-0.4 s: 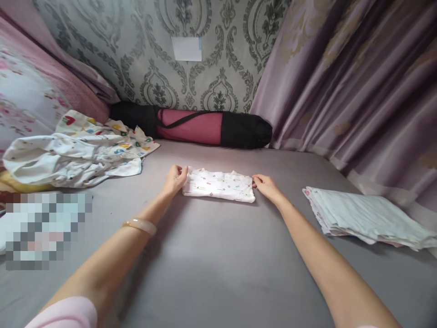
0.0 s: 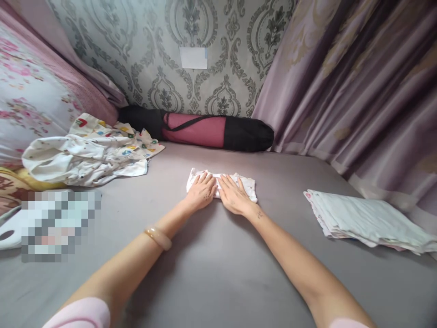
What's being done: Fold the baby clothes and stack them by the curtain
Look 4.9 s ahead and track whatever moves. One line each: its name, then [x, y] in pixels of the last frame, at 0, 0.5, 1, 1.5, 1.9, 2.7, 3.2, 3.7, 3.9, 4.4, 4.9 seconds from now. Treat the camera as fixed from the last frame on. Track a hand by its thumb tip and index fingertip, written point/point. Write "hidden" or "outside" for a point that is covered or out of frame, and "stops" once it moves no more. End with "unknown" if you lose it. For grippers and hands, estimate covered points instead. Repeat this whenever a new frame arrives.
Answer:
left hand: [216, 186]/[216, 179] [217, 188]/[216, 177] [218, 188]/[216, 177] [218, 188]/[216, 178] [209, 183]/[208, 175] [202, 184]/[200, 177] [198, 183]/[199, 177] [193, 184]/[199, 176] [191, 184]/[198, 175] [183, 180]/[188, 172] [180, 180]/[185, 172]
right hand: [219, 190]/[217, 179] [218, 191]/[217, 179] [223, 187]/[219, 178] [233, 189]/[230, 179] [235, 185]/[237, 175] [234, 184]/[237, 175] [221, 183]/[222, 174] [214, 183]/[216, 175] [205, 183]/[205, 174] [196, 182]/[198, 173] [188, 180]/[193, 171]

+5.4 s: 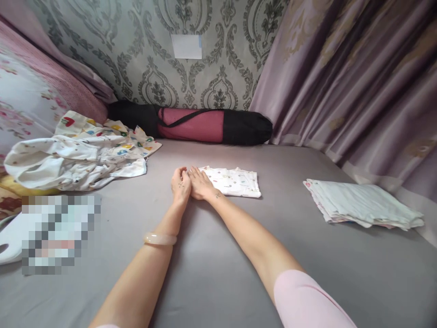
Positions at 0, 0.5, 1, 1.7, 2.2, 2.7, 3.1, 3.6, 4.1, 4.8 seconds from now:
folded white baby garment with small prints: [225, 182] [225, 182] [225, 182] [225, 182] [225, 182] [225, 182] [225, 182] [226, 178] [226, 157] [225, 188]
left hand: [184, 172]/[187, 168] [218, 177]/[217, 167] [222, 181]/[222, 174] [215, 178]/[208, 170] [206, 174]/[197, 167] [199, 172]/[196, 168] [198, 173]/[197, 165] [201, 167]/[197, 163] [196, 152]/[195, 148] [188, 173]/[199, 171]
right hand: [187, 185]/[188, 171] [229, 177]/[229, 167] [225, 182]/[224, 172] [230, 181]/[231, 172] [245, 176]/[249, 169] [249, 176]/[248, 171] [249, 176]/[247, 169] [256, 172]/[253, 170] [263, 161]/[260, 158] [265, 192]/[252, 189]

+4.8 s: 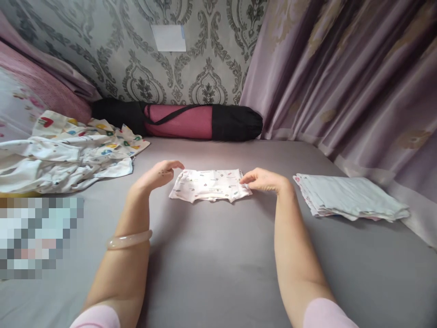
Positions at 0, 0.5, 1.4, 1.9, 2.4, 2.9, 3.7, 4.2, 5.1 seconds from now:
left hand: [171, 172]/[184, 169] [206, 179]/[203, 167] [207, 179]/[206, 168] [205, 179]/[204, 169] [198, 176]/[194, 168] [190, 175]/[184, 167] [194, 178]/[185, 169] [207, 188]/[205, 178] [200, 175]/[187, 180]
right hand: [250, 188]/[238, 185] [211, 182]/[209, 168] [214, 182]/[213, 168] [216, 181]/[217, 169] [222, 178]/[225, 168] [231, 175]/[237, 167] [227, 177]/[231, 166] [210, 189]/[208, 177] [238, 186]/[240, 181]

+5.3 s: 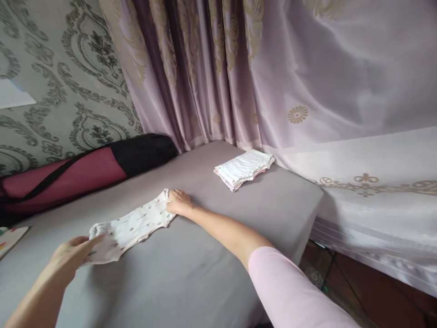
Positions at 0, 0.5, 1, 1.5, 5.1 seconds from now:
folded white baby garment with small prints: [131, 228] [183, 191] [244, 161] [246, 162] hidden
left hand: [112, 217]/[100, 231] [162, 182]/[155, 181] [227, 159]/[220, 158] [233, 166]/[225, 166] unknown
right hand: [167, 207]/[169, 198] [207, 173]/[207, 172] [259, 147]/[258, 146] [264, 148]/[260, 146] [122, 229]/[118, 230]

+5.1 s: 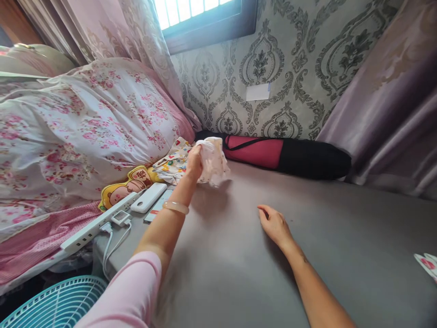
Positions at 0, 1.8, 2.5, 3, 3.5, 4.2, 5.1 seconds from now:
white baby wrap shirt with cartoon animal: hidden [276, 212] [269, 219] [272, 209] [281, 212] [281, 210] [294, 204]
right hand: [261, 211]/[256, 207] [323, 218]/[325, 225] [276, 208]/[276, 205] [302, 194]/[302, 196] [315, 192]/[317, 195] [311, 196]/[309, 195] [354, 162]/[350, 166]

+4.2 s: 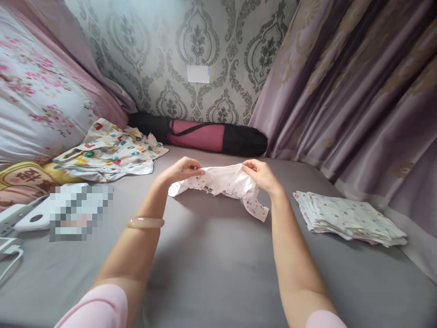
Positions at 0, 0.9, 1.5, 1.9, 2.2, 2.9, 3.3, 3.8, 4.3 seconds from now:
white baby wrap shirt with cartoon animal: [222, 182] [228, 174] [213, 170] [232, 165] [226, 173] [230, 147] [225, 162] [228, 164] [223, 228]
left hand: [206, 174]/[202, 176] [204, 137]/[202, 143] [209, 138]/[204, 144] [211, 134]/[209, 140] [212, 136]/[209, 140] [205, 120]/[208, 118] [206, 135]/[206, 134] [199, 130]/[201, 131] [194, 161]/[189, 167]
right hand: [242, 167]/[241, 167] [261, 137]/[261, 141] [256, 148]/[254, 149] [257, 147]/[256, 149] [259, 147]/[258, 148] [271, 128]/[266, 129] [262, 141]/[258, 142] [267, 140]/[262, 141] [266, 170]/[263, 172]

